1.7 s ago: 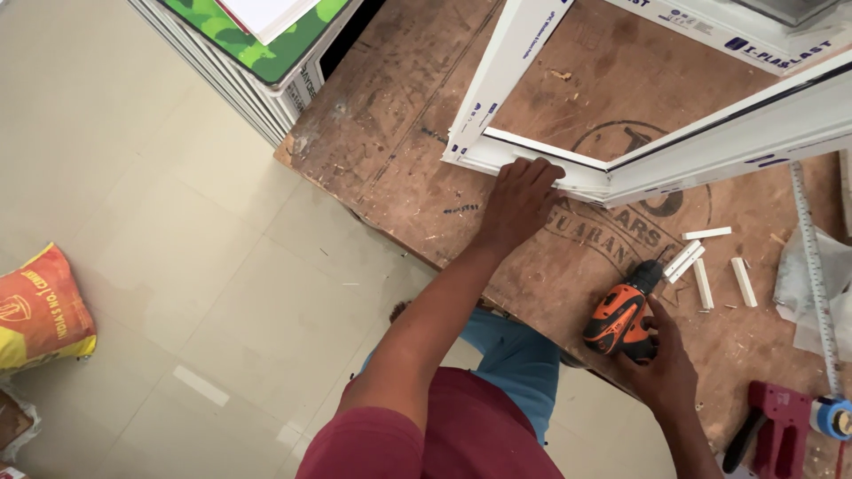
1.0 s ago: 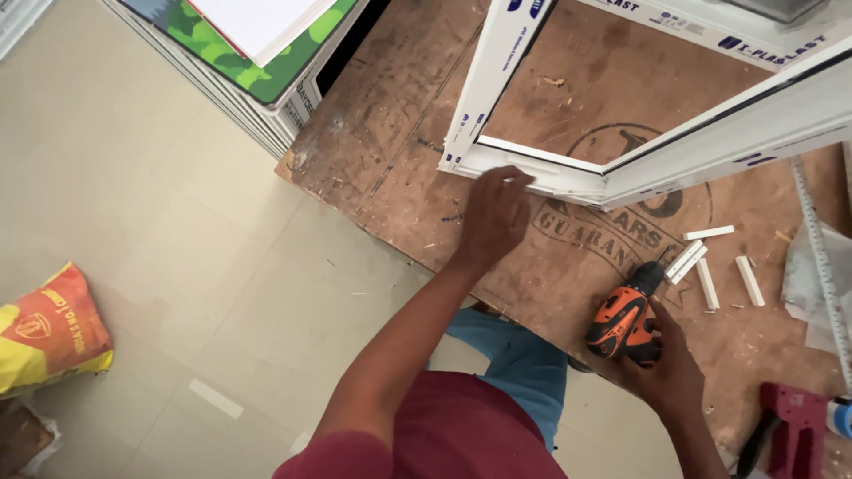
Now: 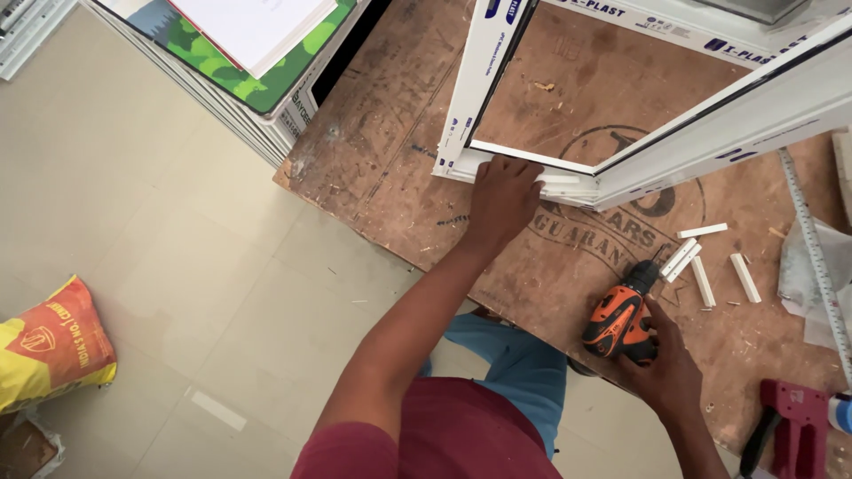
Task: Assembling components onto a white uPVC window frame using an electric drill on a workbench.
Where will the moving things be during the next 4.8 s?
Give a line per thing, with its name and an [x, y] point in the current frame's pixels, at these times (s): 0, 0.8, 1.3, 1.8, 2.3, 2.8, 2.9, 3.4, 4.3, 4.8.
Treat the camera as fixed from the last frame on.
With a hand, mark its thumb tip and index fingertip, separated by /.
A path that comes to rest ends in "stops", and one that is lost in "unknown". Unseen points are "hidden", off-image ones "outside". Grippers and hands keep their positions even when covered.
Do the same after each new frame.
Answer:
small white plastic strip: [549, 178] [535, 182] [537, 181] [537, 182] [534, 185] [529, 185] [530, 185] [531, 188] [540, 191] [542, 190]
left hand: [539, 183]/[539, 170] [509, 183]/[522, 177] [506, 188]/[525, 177] [502, 188]/[525, 179] [502, 188]/[523, 180] [501, 188]/[522, 180] [502, 189]/[525, 179] [519, 197]/[514, 181] [520, 198]/[527, 182] [521, 199]/[527, 183]
right hand: [614, 356]/[650, 298] [618, 357]/[654, 299] [616, 355]/[655, 298] [616, 358]/[655, 300] [626, 325]/[634, 281] [549, 225]/[553, 188] [550, 224]/[553, 189] [555, 224]/[555, 190] [554, 225]/[557, 190] [552, 227]/[582, 183]

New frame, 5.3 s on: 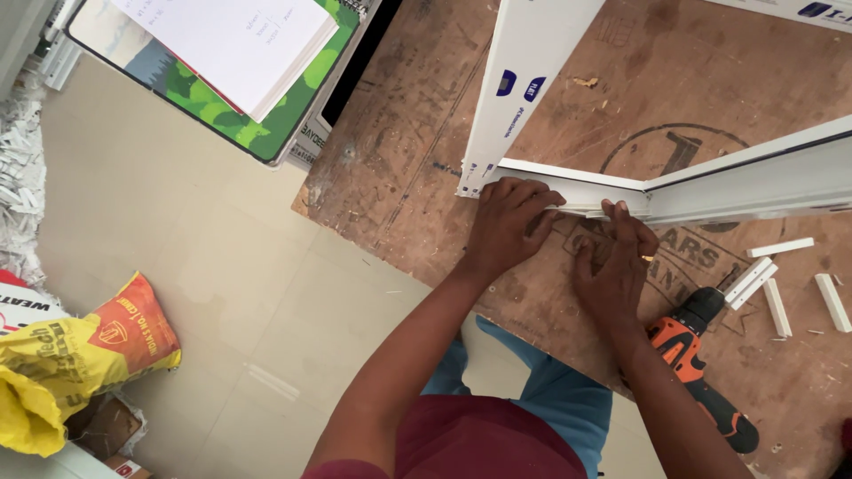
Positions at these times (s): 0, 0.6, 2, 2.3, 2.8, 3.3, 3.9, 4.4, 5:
small white plastic strip: [595, 214] [602, 216] [620, 213] [616, 216] [617, 215] [620, 215] stops
right hand: [591, 245]/[622, 202] [591, 249]/[621, 209] [585, 231]/[600, 219] [579, 232]/[627, 212] [578, 232]/[608, 215] [577, 233]/[581, 219] [579, 233]/[579, 209] [581, 234]/[579, 205] [580, 232]/[591, 204]

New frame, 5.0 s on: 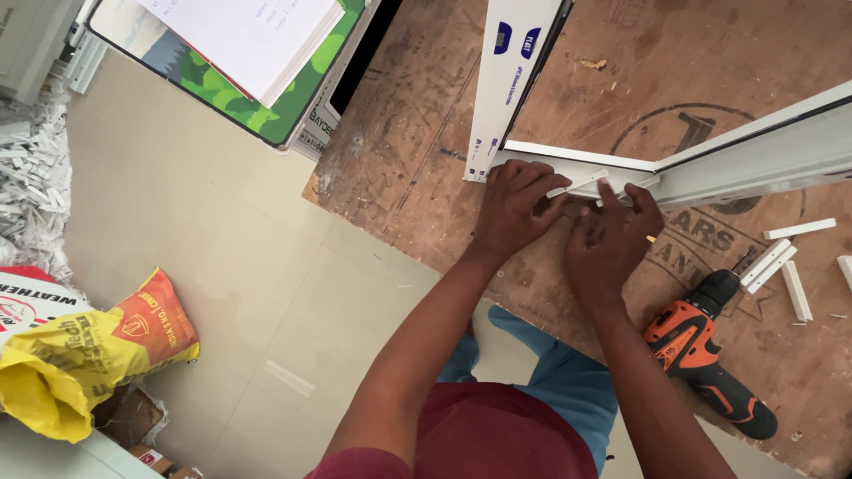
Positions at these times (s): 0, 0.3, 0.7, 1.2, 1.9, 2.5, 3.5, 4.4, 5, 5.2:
small white plastic strip: [630, 189] [631, 189] [630, 188] [630, 185] [627, 189] [629, 189] [625, 191] [621, 195] [601, 195] [601, 194]
right hand: [588, 213]/[598, 184] [587, 213]/[599, 184] [586, 213]/[586, 186] [588, 211]/[587, 182] [592, 211]/[620, 180] [592, 211]/[614, 186] [608, 210]/[630, 191] [599, 198]/[631, 193] [576, 205]/[612, 170] [578, 205]/[609, 176]

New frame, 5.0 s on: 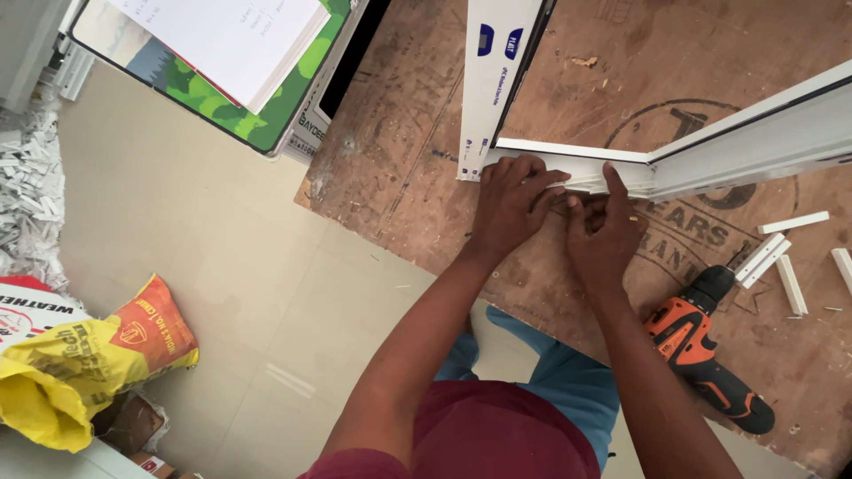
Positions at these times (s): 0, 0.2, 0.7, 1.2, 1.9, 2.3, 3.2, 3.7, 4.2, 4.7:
small white plastic strip: [598, 190] [597, 189] [598, 190] [604, 189] [607, 188] [602, 189] [614, 190] [625, 181] stops
right hand: [573, 201]/[608, 165] [574, 201]/[605, 171] [577, 200]/[606, 172] [580, 199]/[615, 169] [589, 197]/[607, 167] [585, 200]/[605, 181] [588, 195]/[631, 189] [591, 200]/[633, 178] [571, 204]/[589, 187] [573, 202]/[590, 187]

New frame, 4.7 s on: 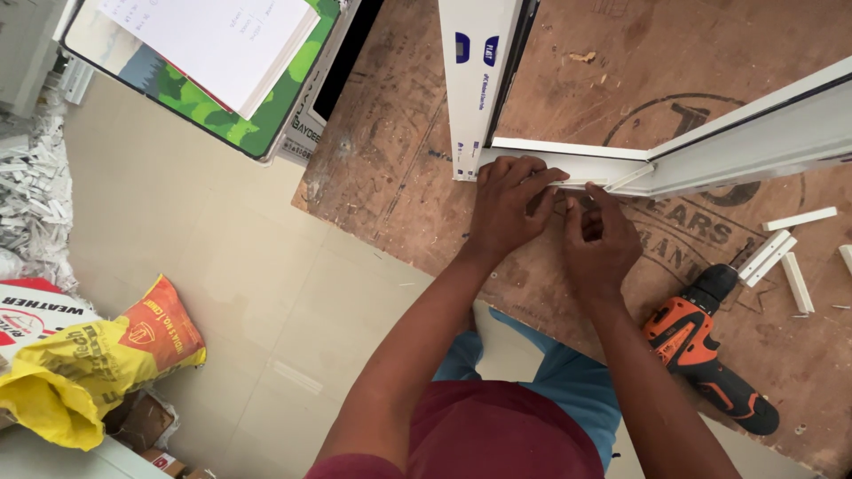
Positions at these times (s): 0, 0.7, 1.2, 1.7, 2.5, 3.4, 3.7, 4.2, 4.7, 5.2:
small white plastic strip: [628, 177] [623, 181] [622, 186] [622, 186] [622, 186] [622, 186] [622, 186] [621, 189] [608, 199] [598, 198]
right hand: [571, 203]/[587, 187] [591, 204]/[610, 179] [582, 210]/[580, 189] [579, 215]/[578, 191] [577, 217]/[579, 182] [578, 220]/[577, 188] [578, 219]/[576, 188] [577, 220]/[587, 190] [590, 208]/[609, 192] [575, 208]/[615, 175]

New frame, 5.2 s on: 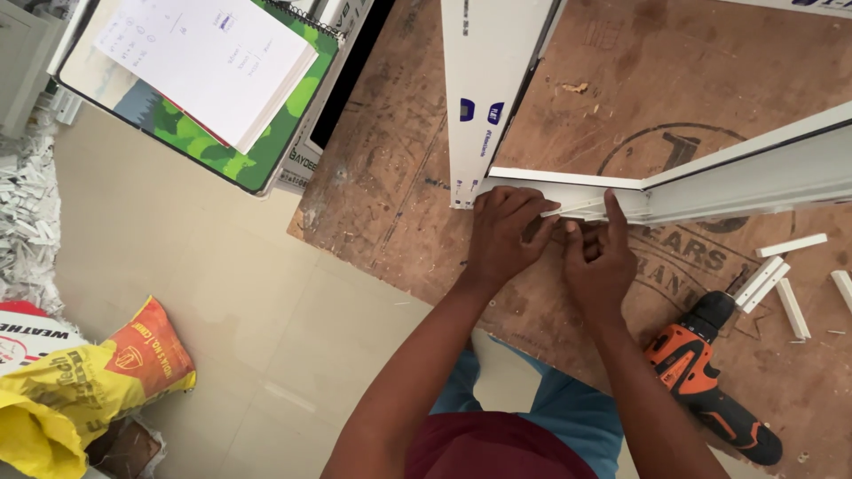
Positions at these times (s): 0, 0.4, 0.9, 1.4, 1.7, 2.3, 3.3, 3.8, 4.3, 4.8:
small white plastic strip: [571, 209] [574, 210] [577, 208] [576, 208] [576, 209] [576, 223] [573, 215] [567, 219] [563, 222] [560, 222]
red pencil: hidden hidden hidden hidden hidden outside outside outside [767, 354] [612, 253]
left hand: [554, 220]/[554, 206] [551, 219]/[555, 203] [550, 219]/[555, 200] [549, 219]/[554, 201] [550, 220]/[554, 203] [557, 229]/[565, 211] [551, 227]/[559, 209] [544, 226]/[550, 210] [539, 229]/[543, 213] [539, 232]/[541, 216]
right hand: [573, 225]/[611, 192] [578, 224]/[607, 198] [582, 224]/[608, 193] [582, 221]/[602, 197] [582, 223]/[615, 196] [556, 412]/[584, 383] [794, 433]/[821, 424] unknown

